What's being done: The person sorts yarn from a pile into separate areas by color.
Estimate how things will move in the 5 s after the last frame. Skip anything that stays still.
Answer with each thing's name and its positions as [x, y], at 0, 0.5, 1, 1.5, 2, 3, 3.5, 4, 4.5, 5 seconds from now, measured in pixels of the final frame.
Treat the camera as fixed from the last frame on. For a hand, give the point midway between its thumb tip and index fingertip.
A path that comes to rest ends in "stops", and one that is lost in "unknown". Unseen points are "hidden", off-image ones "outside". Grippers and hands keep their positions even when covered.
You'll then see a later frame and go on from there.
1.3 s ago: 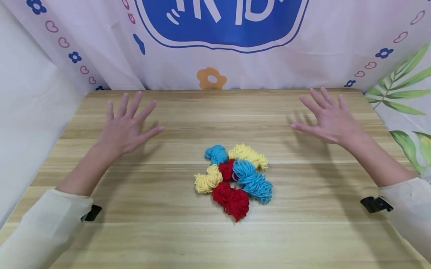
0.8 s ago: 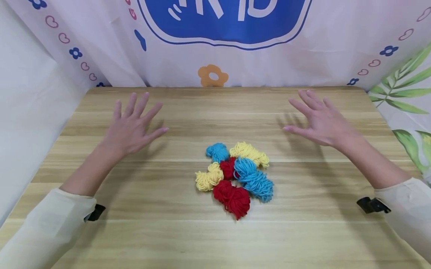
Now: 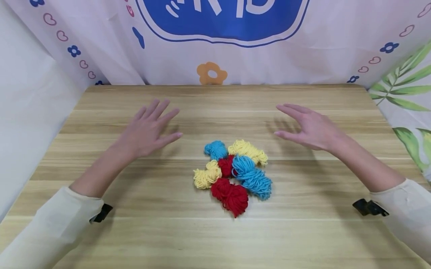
large yellow yarn bundle: [249, 152] [249, 152] [249, 152] [249, 152] [249, 152] [249, 152] [248, 150] [251, 148] [255, 144] [259, 139]
left hand: [175, 122] [180, 128] [186, 132] [189, 135] [190, 136] [194, 138] [194, 139] [195, 140] [198, 142] [201, 147]
right hand: [270, 120] [262, 125] [256, 132] [250, 140] [245, 146] [243, 151] [245, 152] [249, 149] [253, 143] [257, 138]

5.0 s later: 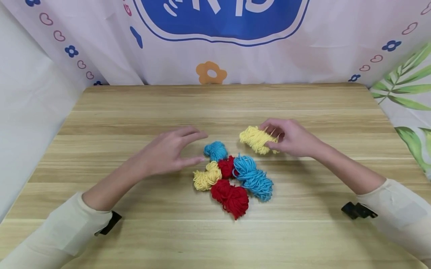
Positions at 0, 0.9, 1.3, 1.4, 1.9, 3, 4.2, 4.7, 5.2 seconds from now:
large yellow yarn bundle: [259, 140] [266, 131] [270, 128] [271, 128] [276, 124] [290, 119] [306, 122] stops
left hand: [201, 148] [206, 153] [208, 154] [208, 155] [205, 166] [207, 177] [205, 175] stops
right hand: [257, 139] [263, 130] [267, 127] [268, 127] [274, 123] [288, 117] [305, 120] [307, 122] [306, 123]

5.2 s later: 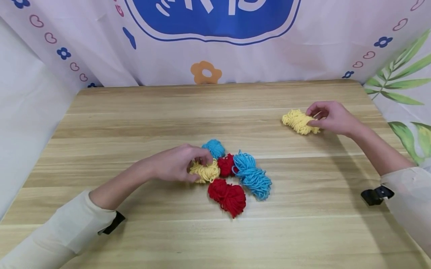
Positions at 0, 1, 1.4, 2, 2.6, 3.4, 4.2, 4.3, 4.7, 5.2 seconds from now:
large yellow yarn bundle: [301, 123] [301, 123] [301, 123] [300, 124] [300, 124] [287, 113] [275, 104] [275, 104] [273, 103] [271, 103]
small yellow yarn bundle: [205, 171] [203, 168] [202, 168] [206, 160] [211, 151] [214, 148] [223, 137] [224, 136] [224, 133] [225, 128]
left hand: [200, 174] [197, 170] [195, 169] [199, 161] [202, 153] [207, 150] [217, 139] [217, 139] [217, 136] [219, 131]
right hand: [301, 121] [302, 122] [302, 122] [301, 122] [301, 122] [288, 111] [277, 103] [276, 103] [275, 101] [271, 102]

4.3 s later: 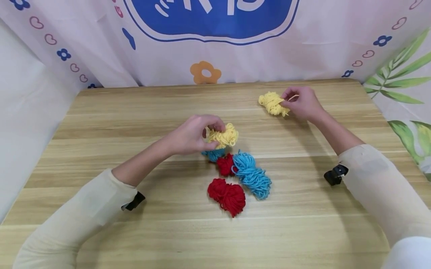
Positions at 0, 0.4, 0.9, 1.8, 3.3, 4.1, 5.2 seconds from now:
small yellow yarn bundle: [223, 136] [223, 133] [225, 128] [231, 119] [237, 111] [240, 110] [241, 109]
left hand: [216, 139] [216, 136] [218, 131] [224, 121] [230, 113] [231, 113] [233, 112]
right hand: [276, 102] [274, 101] [271, 102] [276, 102] [274, 116] [268, 128] [266, 136]

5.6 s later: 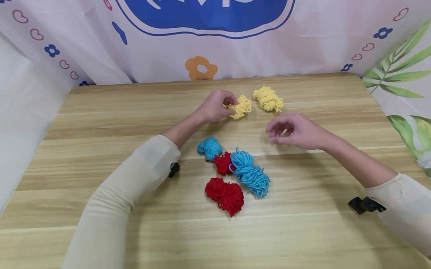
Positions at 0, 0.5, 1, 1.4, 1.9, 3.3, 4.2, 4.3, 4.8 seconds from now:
small yellow yarn bundle: [239, 107] [238, 105] [241, 104] [244, 104] [246, 103] stops
left hand: [231, 110] [229, 108] [231, 106] [234, 106] [235, 105] [230, 103] [216, 109] [215, 111] [212, 117]
right hand: [263, 138] [264, 143] [263, 144] [264, 143] [263, 145] [262, 150] [257, 155] [257, 157] [255, 159]

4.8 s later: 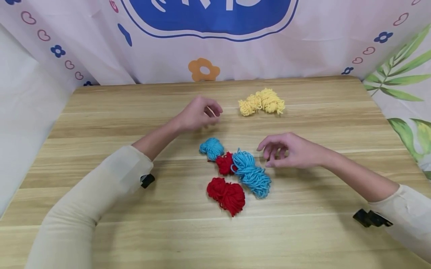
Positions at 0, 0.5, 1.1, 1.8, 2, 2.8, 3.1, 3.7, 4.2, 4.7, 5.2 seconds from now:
small blue yarn ball: [212, 148] [212, 148] [212, 148] [212, 148] [212, 149] [213, 148] [211, 148] [210, 146] [208, 142] [208, 138] [205, 131]
left hand: [215, 118] [213, 129] [211, 138] [208, 144] [208, 146] [208, 146] [207, 146] [205, 144] [202, 139] [200, 134] [197, 128]
right hand: [256, 160] [255, 159] [252, 161] [247, 162] [247, 162] [242, 162] [240, 162] stops

